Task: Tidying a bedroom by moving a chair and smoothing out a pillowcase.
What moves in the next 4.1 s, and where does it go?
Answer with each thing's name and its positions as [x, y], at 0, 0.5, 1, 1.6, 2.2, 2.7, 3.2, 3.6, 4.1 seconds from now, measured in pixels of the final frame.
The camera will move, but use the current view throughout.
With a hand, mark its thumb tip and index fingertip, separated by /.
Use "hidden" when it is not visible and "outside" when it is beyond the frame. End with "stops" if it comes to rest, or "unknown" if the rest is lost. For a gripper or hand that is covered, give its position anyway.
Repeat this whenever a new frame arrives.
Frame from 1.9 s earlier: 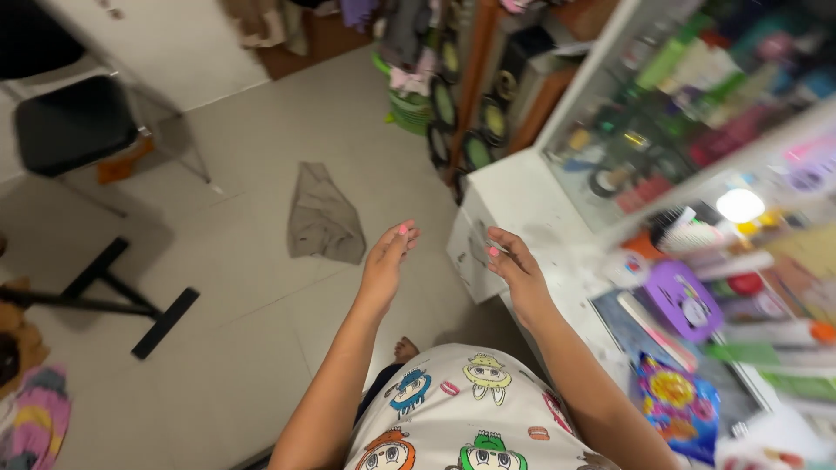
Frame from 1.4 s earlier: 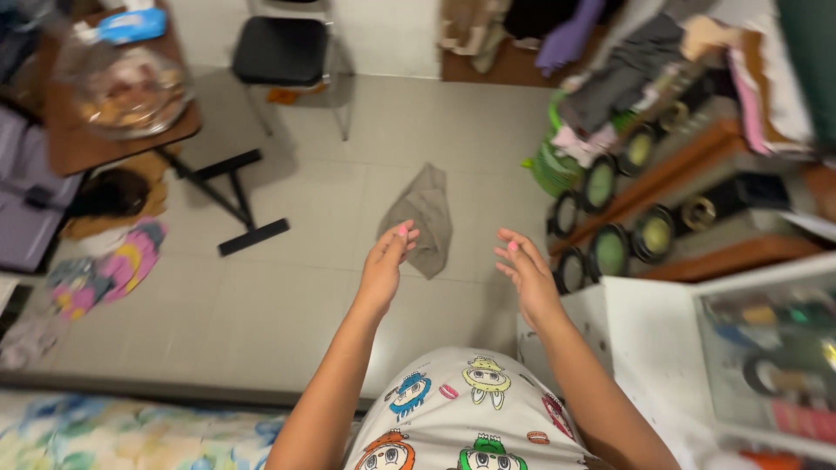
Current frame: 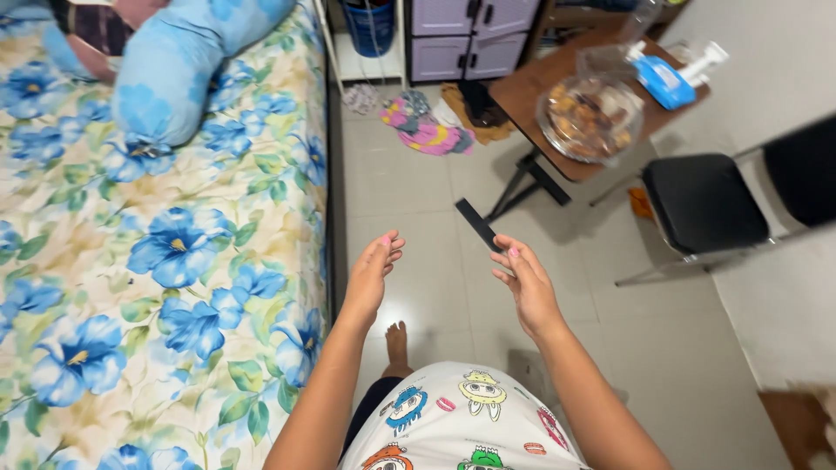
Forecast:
brown wooden folding table: [601, 99] [601, 99] [601, 99] [601, 99] [533, 50] [534, 57] [536, 49] [525, 36] [502, 18]
left hand: [383, 242]/[397, 233] [300, 134]/[316, 133] [357, 43]/[368, 52] [461, 18]/[465, 30] [463, 54]/[457, 56] [477, 84]/[460, 93] [474, 91]/[468, 96] [452, 75]/[449, 76] [423, 56]/[420, 58]
right hand: [515, 251]/[498, 239] [408, 132]/[400, 130] [448, 54]/[442, 57] [551, 49]/[553, 52] [561, 94]/[559, 101] [566, 99]/[557, 105] [560, 94]/[550, 102] [564, 77]/[564, 82] [539, 72]/[536, 77]

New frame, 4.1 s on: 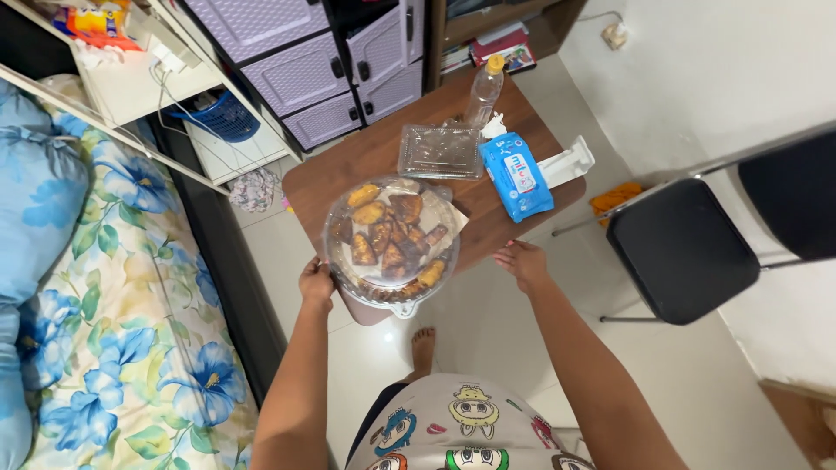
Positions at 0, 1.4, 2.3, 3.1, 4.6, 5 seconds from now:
black chair with chrome frame: [716, 235] [716, 235] [716, 235] [716, 235] [727, 218] [733, 221]
left hand: [325, 263]/[321, 256] [415, 306]/[412, 297] [702, 274]/[689, 269] outside outside outside
right hand: [511, 244]/[507, 242] [532, 260]/[527, 253] outside outside outside outside

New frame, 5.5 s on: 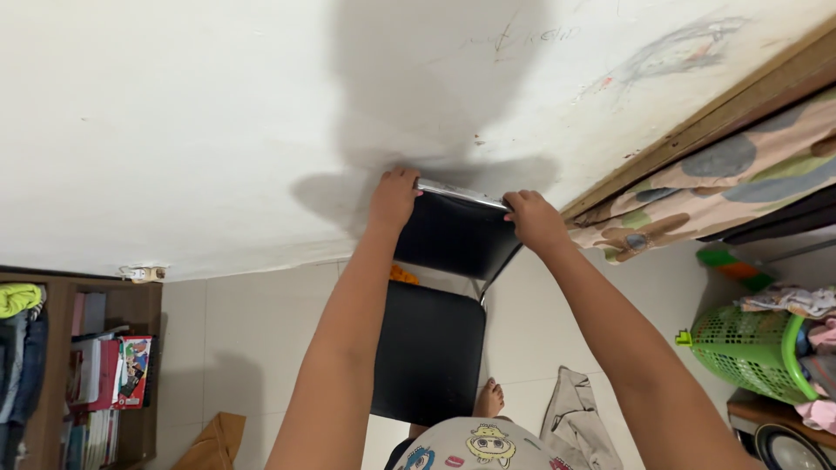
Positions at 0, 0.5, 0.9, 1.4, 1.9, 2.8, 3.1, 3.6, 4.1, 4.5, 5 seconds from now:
black chair with chrome frame: [434, 298] [438, 305] [449, 298] [455, 298] [445, 300] [443, 305] [443, 302] [447, 300] [457, 296] [791, 403] [791, 403]
left hand: [419, 194]/[417, 178] [409, 204]/[412, 191] [417, 201]/[412, 188] [414, 203]/[409, 185] [401, 206]/[392, 200] [361, 219]/[358, 219] [364, 219]/[358, 220] [364, 228]/[353, 227] [403, 238]/[386, 214] [462, 300]/[436, 274] [482, 376]/[457, 346]
right hand: [506, 215]/[505, 203] [506, 231]/[503, 217] [510, 208]/[506, 194] [509, 197]/[515, 188] [500, 199]/[506, 196] [477, 196]/[475, 191] [476, 195]/[475, 187] [472, 195]/[473, 189] [487, 207]/[484, 180] [505, 288]/[505, 258] [531, 359]/[524, 328]

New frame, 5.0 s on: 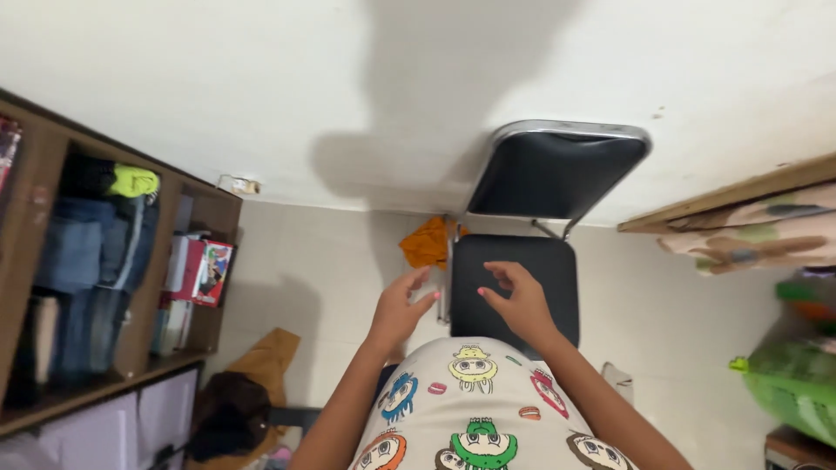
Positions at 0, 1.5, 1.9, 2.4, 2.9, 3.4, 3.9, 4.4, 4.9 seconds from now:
orange cloth: [430, 243] [430, 243] [430, 243] [430, 243] [430, 243] [430, 243] [430, 243] [649, 342] [662, 333]
left hand: [436, 291]/[424, 264] [461, 264]/[459, 248] [517, 250]/[516, 240] [525, 312]/[530, 303] [544, 314]/[555, 309] [568, 323]/[578, 317] [589, 332]/[597, 327] [567, 335]/[579, 338] [592, 343]/[599, 339]
right hand: [483, 292]/[487, 265] [523, 304]/[530, 295] [568, 304]/[578, 300] [547, 370]/[560, 373] [552, 357]/[565, 366] [570, 347]/[585, 356] [586, 340]/[600, 348] [590, 347]/[602, 352] [592, 335]/[615, 347]

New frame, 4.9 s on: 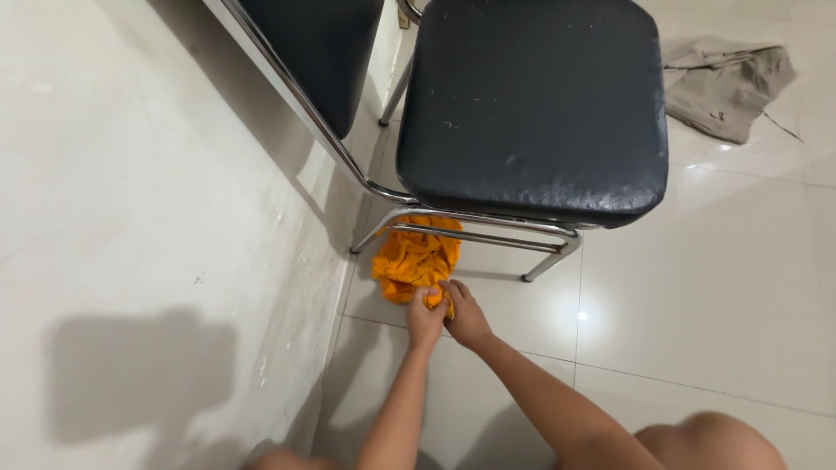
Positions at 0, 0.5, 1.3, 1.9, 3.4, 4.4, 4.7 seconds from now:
orange cloth: [417, 261] [465, 339] outside outside outside outside outside
left hand: [443, 300]/[434, 293] [456, 333]/[452, 299] outside/[510, 455] outside outside outside outside
right hand: [441, 314]/[442, 281] [479, 333]/[478, 317] outside outside outside outside outside

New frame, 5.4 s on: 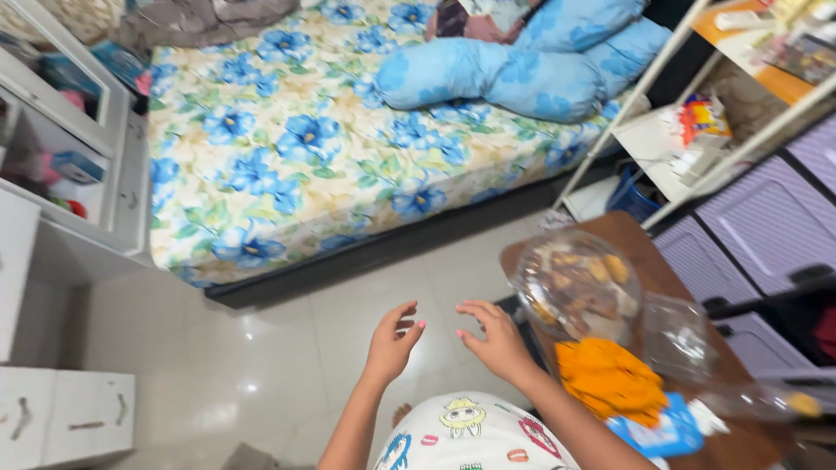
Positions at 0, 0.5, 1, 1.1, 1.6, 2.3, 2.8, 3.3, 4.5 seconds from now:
left hand: [422, 324]/[415, 302] [373, 248]/[370, 232] [415, 156]/[416, 144] [417, 141]/[418, 128] [445, 70]/[449, 59] outside outside outside [394, 1]/outside
right hand: [462, 335]/[459, 310] [431, 256]/[436, 234] [456, 169]/[463, 155] [461, 151]/[468, 138] [484, 100]/[493, 89] [534, 33]/[538, 28] [542, 37]/[545, 31] [536, 40]/[538, 36] [445, 38]/[433, 46]

